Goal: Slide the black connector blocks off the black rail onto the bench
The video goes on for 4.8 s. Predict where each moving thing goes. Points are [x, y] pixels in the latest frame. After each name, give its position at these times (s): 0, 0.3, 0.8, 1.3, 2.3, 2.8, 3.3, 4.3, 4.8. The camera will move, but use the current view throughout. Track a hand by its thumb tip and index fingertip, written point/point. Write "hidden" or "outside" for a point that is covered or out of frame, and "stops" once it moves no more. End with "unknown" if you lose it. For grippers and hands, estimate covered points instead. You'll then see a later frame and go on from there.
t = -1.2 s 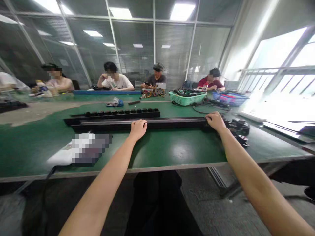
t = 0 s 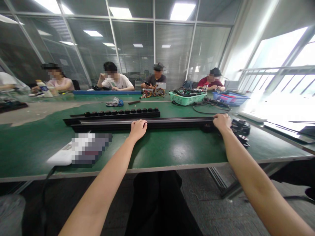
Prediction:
long black rail: [150, 124] [150, 124] [150, 124] [150, 124] [149, 124] [147, 126] [147, 124] [182, 109] [202, 123]
left hand: [146, 124]/[148, 124] [146, 124]/[148, 124] [146, 124]/[149, 124] [146, 123]/[148, 124] [145, 124]/[148, 124] [144, 124]/[147, 125] [145, 125]/[146, 124] [145, 121]/[145, 108] [145, 123]/[146, 114]

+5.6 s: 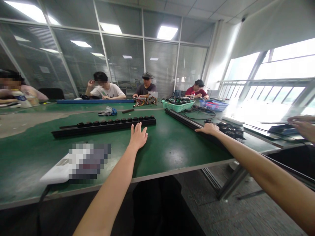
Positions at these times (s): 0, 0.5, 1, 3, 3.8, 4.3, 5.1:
long black rail: [205, 131] [212, 127] [214, 126] [217, 129] stops
shorter black rail with connector blocks: [108, 127] [108, 127] [108, 127] [121, 128] [145, 133] stops
left hand: [147, 133]/[146, 128] [146, 133]/[146, 128] [146, 133]/[146, 128] [146, 135]/[146, 133] [139, 128]/[137, 124] [139, 128]/[137, 126] [142, 128]/[139, 127]
right hand: [195, 130]/[204, 129] [202, 129]/[211, 124] [203, 127]/[211, 124] [158, 128]/[160, 125] [186, 132]/[182, 126] [182, 131]/[182, 127] [182, 131]/[184, 123]

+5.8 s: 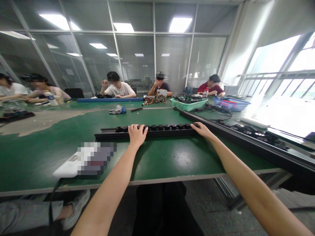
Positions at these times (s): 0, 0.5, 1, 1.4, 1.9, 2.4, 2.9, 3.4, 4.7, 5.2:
black connector block: [193, 126] [196, 126] [196, 125] [196, 126] [197, 125] [198, 125] [200, 124] [202, 125] [203, 123] hidden
right hand: [191, 125]/[192, 125] [192, 124]/[193, 125] [191, 125]/[194, 124] [193, 125]/[194, 124] [193, 125]/[195, 124] [193, 125]/[195, 124] [196, 125]/[198, 124] [197, 125]/[200, 124] [198, 124]/[198, 122] [189, 133]/[191, 130]

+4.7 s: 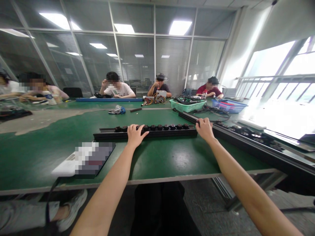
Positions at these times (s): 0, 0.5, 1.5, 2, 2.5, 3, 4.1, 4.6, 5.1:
black connector block: [186, 127] [186, 127] [190, 126] [192, 126] [193, 126] [194, 126] [198, 126] stops
right hand: [197, 125]/[196, 123] [187, 133]/[190, 131] [187, 126]/[190, 126] [188, 126]/[189, 127] [189, 126]/[191, 127] [191, 126]/[192, 126] [194, 126]/[194, 126] [195, 126]/[196, 126] [195, 126]/[197, 124]

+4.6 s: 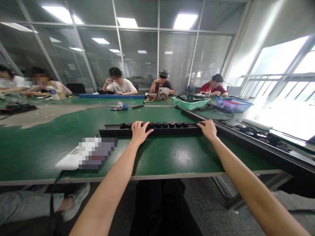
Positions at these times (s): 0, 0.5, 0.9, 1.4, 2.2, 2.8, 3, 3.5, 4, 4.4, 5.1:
black connector block: [202, 124] [204, 124] [204, 124] [204, 124] [208, 125] [210, 126] [213, 128] [214, 131] stops
right hand: [198, 124]/[199, 124] [198, 124]/[200, 122] [198, 123]/[200, 123] [199, 124]/[201, 123] [203, 124]/[205, 123] [203, 124]/[205, 124] [207, 124]/[208, 125] [205, 125]/[206, 126] [189, 123]/[189, 123] [183, 125]/[186, 125] [184, 125]/[186, 127]

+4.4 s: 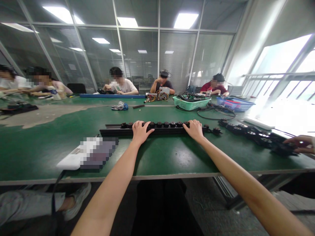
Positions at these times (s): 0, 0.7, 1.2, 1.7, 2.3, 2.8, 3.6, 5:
black connector block: [187, 125] [188, 124] [190, 124] [191, 124] [192, 124] [193, 124] [195, 124] [198, 124]
right hand: [184, 124]/[187, 125] [185, 124]/[187, 126] [187, 124]/[189, 127] [188, 124]/[190, 126] [189, 124]/[191, 127] [190, 124]/[193, 127] [192, 124]/[193, 126] [195, 124]/[197, 126]

